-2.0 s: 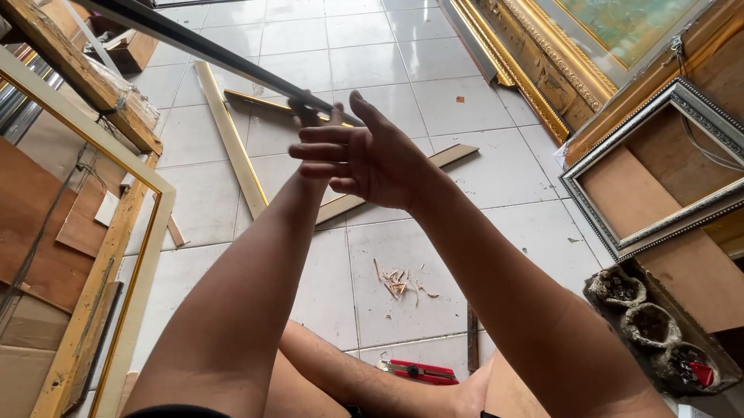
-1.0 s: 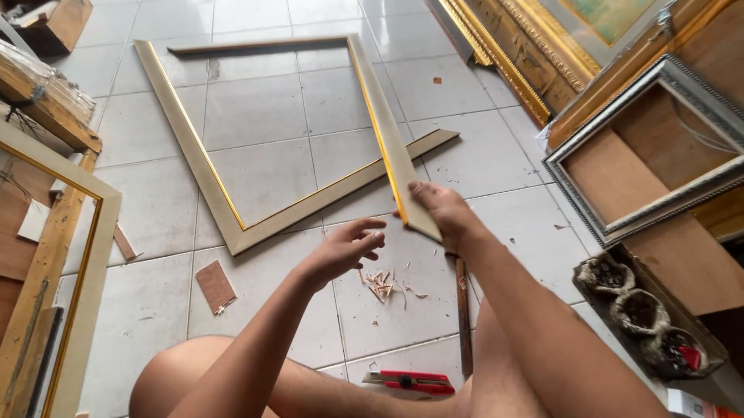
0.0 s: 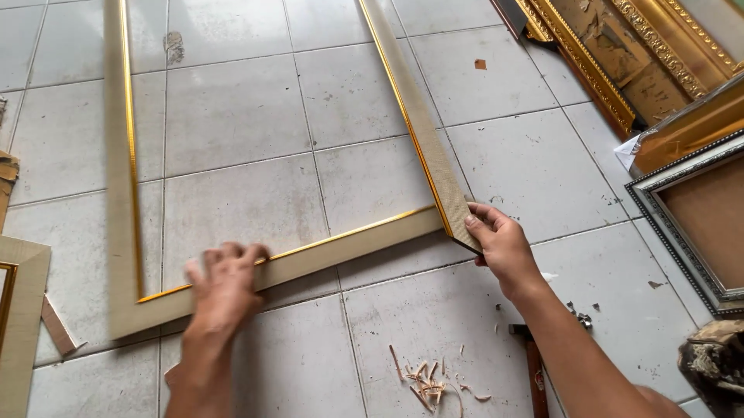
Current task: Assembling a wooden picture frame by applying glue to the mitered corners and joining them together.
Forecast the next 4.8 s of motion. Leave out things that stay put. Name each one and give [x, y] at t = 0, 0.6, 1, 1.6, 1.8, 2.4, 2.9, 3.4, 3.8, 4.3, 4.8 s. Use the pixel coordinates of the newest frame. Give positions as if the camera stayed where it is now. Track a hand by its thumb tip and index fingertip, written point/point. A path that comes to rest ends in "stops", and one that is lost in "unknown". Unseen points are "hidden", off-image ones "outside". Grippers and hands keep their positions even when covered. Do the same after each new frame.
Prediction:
L-shaped beige frame half with gold trim: [407, 93] [417, 101] [428, 105] [426, 111] [426, 114] [437, 129] [438, 128] [438, 132] [437, 133] [438, 133] [438, 139]
L-shaped beige frame half with gold trim: [305, 261] [259, 302] [248, 293] [220, 268] [209, 276] [218, 283] [228, 283] [225, 287] [222, 295] [213, 307] [240, 289]
left hand: [249, 303]/[263, 257] [306, 305]/[339, 261] [282, 304]/[328, 268] [372, 310]/[383, 275] [384, 313]/[389, 276] [394, 326]/[393, 289] [401, 321]/[393, 297] [399, 319]/[396, 296] [408, 334]/[408, 283] [416, 330]/[424, 287] [413, 329]/[434, 280]
right hand: [469, 218]/[468, 210] [473, 235]/[475, 223] [459, 260]/[464, 271] [414, 274]/[420, 300] [417, 276]/[428, 299] [408, 275]/[401, 265] [413, 277]/[403, 259] [413, 271]/[403, 253] [420, 277]/[413, 234] [437, 319]/[433, 308] [431, 304]/[431, 329]

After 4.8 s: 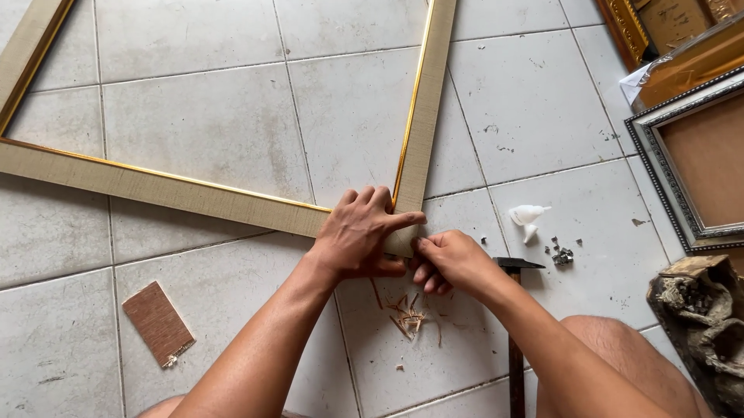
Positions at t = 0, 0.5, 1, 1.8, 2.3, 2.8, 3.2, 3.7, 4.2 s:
small white glue bottle: [527, 215] [527, 215] [527, 215] [438, 279] [436, 278] [437, 277] [438, 277] [522, 199] [517, 203]
right hand: [416, 240]/[414, 265] [415, 258]/[414, 277] [525, 238]/[554, 210] [431, 288]/[434, 288] [426, 290]/[430, 289] [427, 286]/[432, 288] [426, 285]/[433, 290] [513, 204]/[514, 185] [488, 227]/[490, 237]

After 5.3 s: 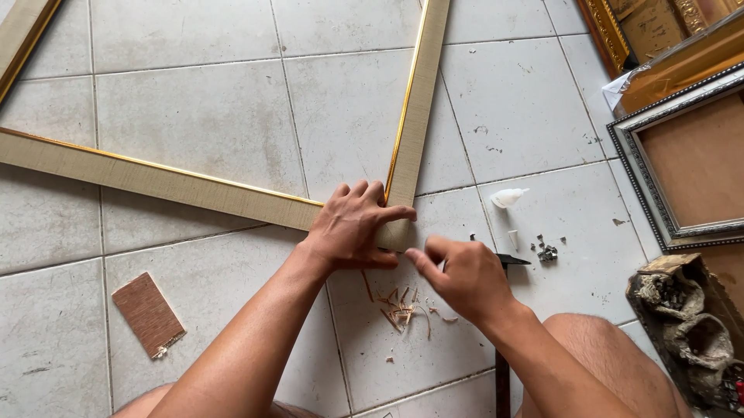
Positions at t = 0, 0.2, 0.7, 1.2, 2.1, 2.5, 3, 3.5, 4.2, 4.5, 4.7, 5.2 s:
L-shaped beige frame half with gold trim: [178, 188] [178, 187] [179, 187] [176, 187] [180, 186] [178, 186] [183, 190] [198, 200] stops
small white glue bottle: [507, 197] [507, 197] [507, 197] [507, 197] [507, 197] [507, 197] [489, 199] [451, 229] [440, 242] stops
left hand: [389, 256]/[408, 215] [389, 256]/[407, 214] [389, 255]/[407, 216] [389, 254]/[407, 215] [394, 255]/[411, 216] [398, 258]/[412, 216] [347, 246]/[358, 217] [387, 219]/[365, 198] [395, 226]/[362, 195] stops
right hand: [415, 252]/[438, 278] [406, 256]/[418, 258] [419, 246]/[419, 255] [429, 228]/[436, 264] [542, 193]/[522, 215] [484, 218]/[520, 185] [474, 190]/[475, 179] [440, 243]/[442, 225] [432, 255]/[436, 249] [432, 255]/[437, 252] stops

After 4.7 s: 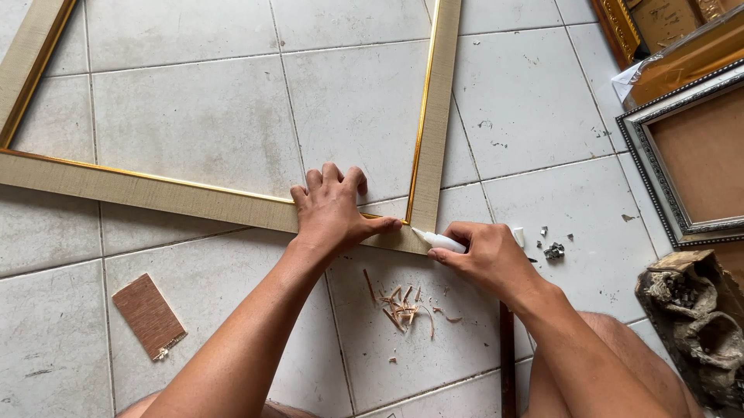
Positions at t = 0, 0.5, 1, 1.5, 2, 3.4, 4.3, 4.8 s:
small white glue bottle: [444, 243] [444, 242] [449, 247] [476, 219] [513, 178] [504, 178] stops
left hand: [397, 225]/[361, 194] [399, 226]/[362, 194] [399, 226]/[362, 194] [411, 225]/[384, 177] [403, 261]/[401, 190] [378, 181]/[360, 187] stops
right hand: [435, 254]/[441, 251] [436, 250]/[444, 252] [440, 256]/[454, 264] [460, 223]/[468, 228] [500, 179]/[512, 173] [404, 157]/[407, 146] [406, 264]/[405, 168] [405, 169]/[400, 158]

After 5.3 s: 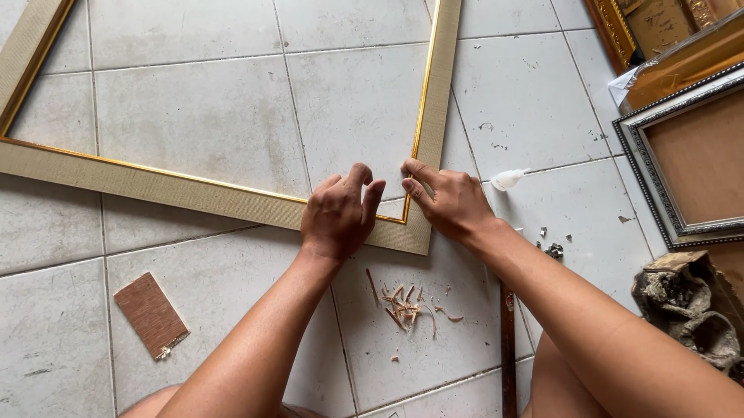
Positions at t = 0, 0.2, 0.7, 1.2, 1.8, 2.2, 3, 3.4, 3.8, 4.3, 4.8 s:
L-shaped beige frame half with gold trim: [444, 49] [445, 49] [445, 49] [445, 51] [446, 52] [446, 49] [446, 52] [440, 43] [441, 33] [414, 40] [359, 12]
L-shaped beige frame half with gold trim: [193, 195] [196, 194] [198, 194] [197, 194] [198, 194] [197, 192] [192, 195] [184, 191] [197, 189] [159, 159] [109, 97]
left hand: [383, 182]/[368, 187] [383, 181]/[368, 186] [384, 183]/[370, 187] [382, 182]/[370, 187] [382, 184]/[370, 189] [382, 183]/[370, 189] [378, 184]/[361, 192] [364, 171]/[357, 181] [131, 244]/[179, 231] [159, 142]/[150, 154] [171, 146]/[169, 157]
right hand: [405, 177]/[399, 157] [406, 179]/[403, 157] [420, 182]/[410, 159] [427, 182]/[416, 153] [430, 179]/[418, 156] [427, 180]/[418, 159] [431, 173]/[426, 157] [422, 173]/[422, 164] [441, 171]/[426, 160] [393, 222]/[374, 173] [291, 187]/[287, 133]

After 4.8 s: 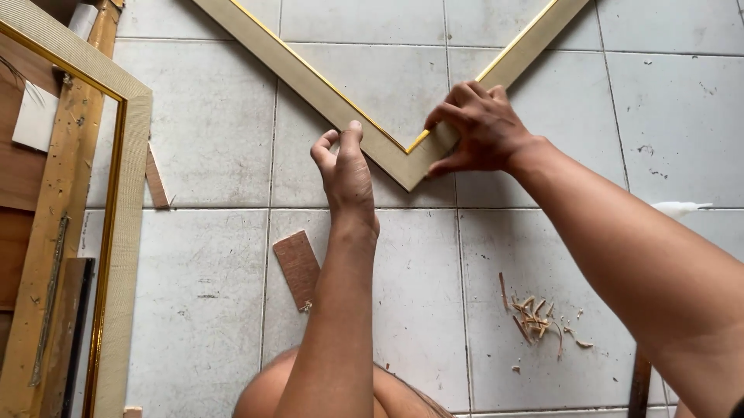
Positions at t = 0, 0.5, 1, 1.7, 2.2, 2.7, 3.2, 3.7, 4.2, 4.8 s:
L-shaped beige frame half with gold trim: [558, 14] [518, 45] [514, 63] [493, 81] [474, 59] [380, 17] [372, 17] [328, 29] [253, 45] [248, 41]
L-shaped beige frame half with gold trim: [291, 70] [244, 52] [235, 49] [241, 12] outside hidden hidden hidden outside outside
left hand: [361, 123]/[337, 132] [314, 129]/[300, 134] [323, 126]/[322, 131] [337, 121]/[339, 120] [339, 116]/[342, 97] [343, 113]/[347, 95] [360, 109]/[366, 98] [396, 120]/[393, 119] [462, 185]/[433, 152] [454, 240]/[459, 196]
right hand: [426, 178]/[433, 125] [374, 162]/[371, 117] [478, 98]/[502, 50] [528, 96]/[551, 68] [558, 77]/[610, 69] [432, 63]/[450, 35] [523, 122]/[541, 96] [455, 135]/[499, 137] [483, 167]/[479, 153] [577, 84]/[616, 56]

